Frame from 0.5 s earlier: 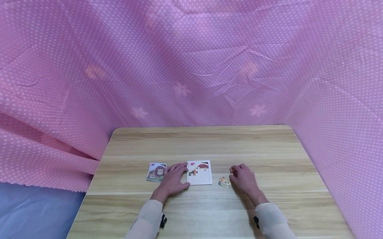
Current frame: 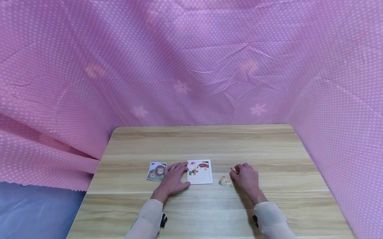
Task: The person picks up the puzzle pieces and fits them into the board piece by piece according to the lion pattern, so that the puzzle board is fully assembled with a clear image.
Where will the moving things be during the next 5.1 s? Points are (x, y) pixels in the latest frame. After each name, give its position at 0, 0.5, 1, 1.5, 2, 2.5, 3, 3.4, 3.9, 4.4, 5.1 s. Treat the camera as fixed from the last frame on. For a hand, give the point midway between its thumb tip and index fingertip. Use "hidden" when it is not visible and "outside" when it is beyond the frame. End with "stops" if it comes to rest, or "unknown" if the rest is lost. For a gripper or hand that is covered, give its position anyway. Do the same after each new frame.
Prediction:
red lion mane puzzle piece: (234, 170) (233, 170) (227, 166) (217, 164) (209, 165) (205, 165) (200, 162) (198, 162) (197, 163) (196, 166) (196, 166)
right hand: (230, 170) (228, 170) (224, 164) (215, 161) (207, 163) (204, 163) (200, 163) (196, 162) (194, 161) (193, 166) (192, 166)

